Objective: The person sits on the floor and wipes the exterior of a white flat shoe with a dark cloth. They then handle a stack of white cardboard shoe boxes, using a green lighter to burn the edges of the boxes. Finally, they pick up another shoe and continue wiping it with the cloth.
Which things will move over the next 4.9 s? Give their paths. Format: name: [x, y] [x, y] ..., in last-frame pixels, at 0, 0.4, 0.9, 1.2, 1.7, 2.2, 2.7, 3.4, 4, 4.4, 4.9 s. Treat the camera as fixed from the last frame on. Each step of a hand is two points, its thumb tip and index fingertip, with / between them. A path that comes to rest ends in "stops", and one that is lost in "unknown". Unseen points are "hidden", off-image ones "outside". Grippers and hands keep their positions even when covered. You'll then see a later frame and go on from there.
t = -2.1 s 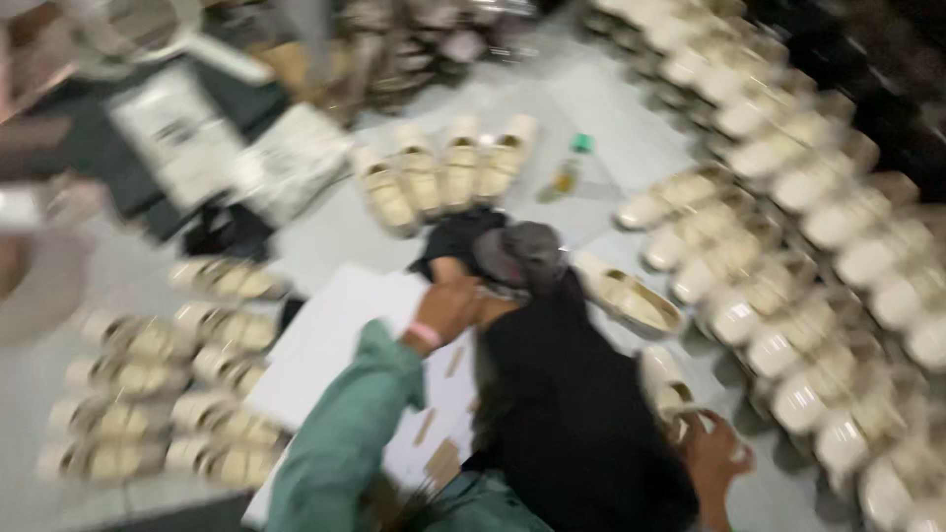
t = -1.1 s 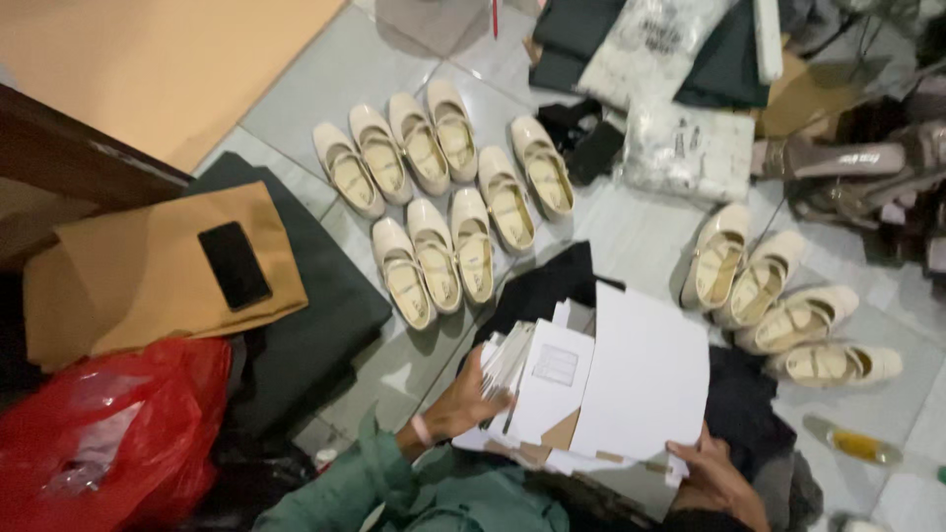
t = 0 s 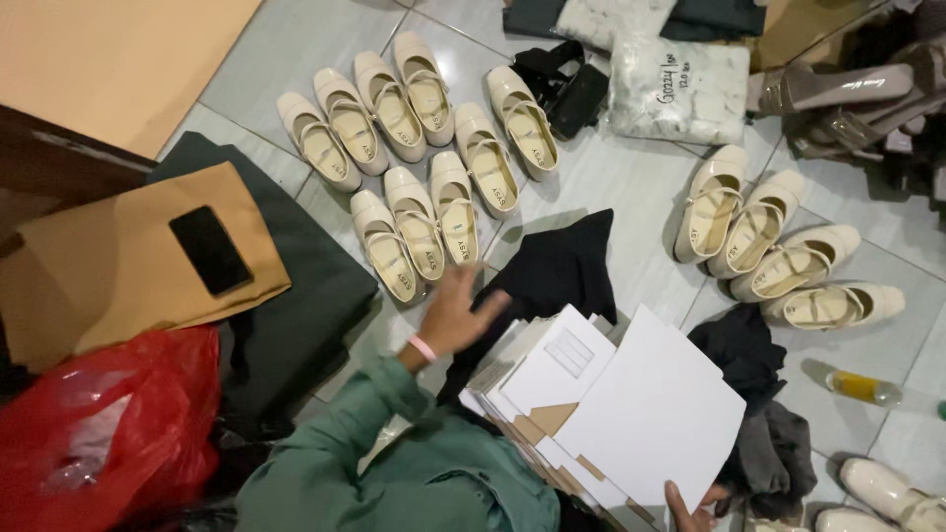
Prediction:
stack of flat white cardboard boxes: [613, 414] [590, 380] [632, 443] [613, 310] stops
cream flat shoe with strap: [455, 208] [455, 208] [455, 208] [455, 208] [455, 208] [455, 208] [455, 208] [377, 268] [475, 146] [467, 151] [499, 152]
cream flat shoe with strap: [522, 121] [522, 121] [522, 121] [522, 121] [522, 121] [462, 135] [466, 135] [477, 151] [458, 171] [447, 183] [447, 183]
cream flat shoe with strap: [486, 158] [486, 158] [486, 158] [486, 158] [486, 158] [423, 157] [424, 152] [437, 171] [422, 188] [413, 198] [413, 198]
left hand: [500, 303]/[478, 269] [542, 271]/[543, 243] [638, 439]/[660, 417] [402, 327]/[402, 324] [424, 336]/[420, 316] [425, 344]/[420, 323] [428, 343]/[419, 324] [381, 313]/[374, 298] [459, 205]/[462, 191] [483, 202]/[475, 185] [480, 206]/[484, 190]
right hand: [660, 489]/[661, 466] [724, 504]/[726, 478] [721, 468]/[720, 448] [662, 354]/[662, 340] [457, 211]/[438, 157] [474, 225]/[471, 202] [464, 222]/[467, 203] [481, 224]/[477, 218] [438, 263]/[435, 259] [620, 289]/[603, 276] [802, 479]/[819, 459]

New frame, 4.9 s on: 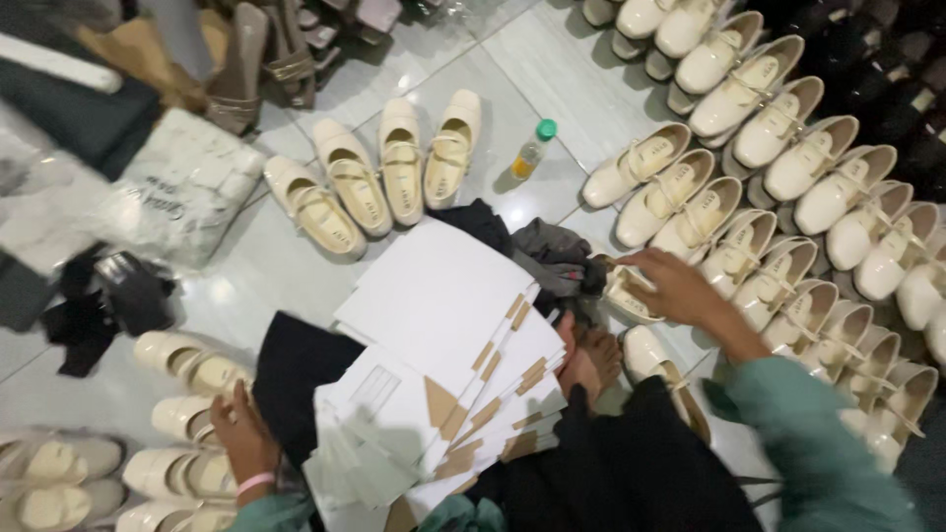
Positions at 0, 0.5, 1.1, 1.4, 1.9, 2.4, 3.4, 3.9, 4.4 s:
dark grey cloth: [556, 259] [585, 286] [647, 302] [644, 329] [705, 382] [768, 334] [642, 225] [637, 222] [651, 237]
small bottle with green cap: [532, 152] [532, 152] [532, 152] [532, 152] [532, 152] [532, 152] [532, 137] [537, 138] [587, 163]
cream flat shoe with strap: [636, 164] [636, 164] [636, 164] [636, 164] [636, 164] [651, 179] [560, 320] [537, 309] [513, 294]
left hand: [242, 407]/[227, 394] [559, 292]/[552, 248] [631, 301]/[631, 293] [607, 303]/[620, 293] [668, 331]/[651, 319] [626, 213]/[592, 196] [545, 324]/[526, 269] [509, 305]/[530, 308] [536, 339]/[483, 255]
right hand: [619, 288]/[613, 261] [631, 320]/[632, 296] [614, 344]/[646, 307] [633, 377]/[637, 363] [752, 433]/[779, 400] [937, 384]/[904, 387] [530, 139]/[553, 118] [538, 130]/[561, 129] [628, 146]/[616, 160]

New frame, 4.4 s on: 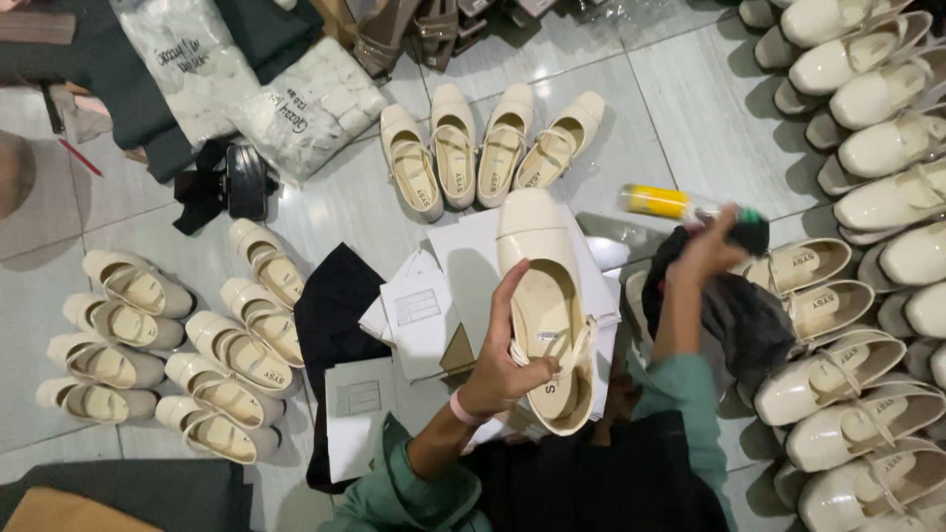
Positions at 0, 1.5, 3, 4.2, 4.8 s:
dark grey cloth: [727, 307] [733, 319] [651, 347] stops
small bottle with green cap: [683, 207] [656, 220] [650, 232] stops
cream flat shoe with strap: [544, 310] [563, 326] [567, 302] [578, 299] [573, 311]
left hand: [550, 363]/[526, 262] [543, 379]/[514, 253] [537, 353]/[519, 259] [533, 352]/[534, 259] [525, 355]/[538, 279]
right hand: [734, 202]/[717, 213] [662, 218]/[675, 224] [539, 377]/[572, 393] [538, 360]/[567, 377] [545, 394]/[552, 385]

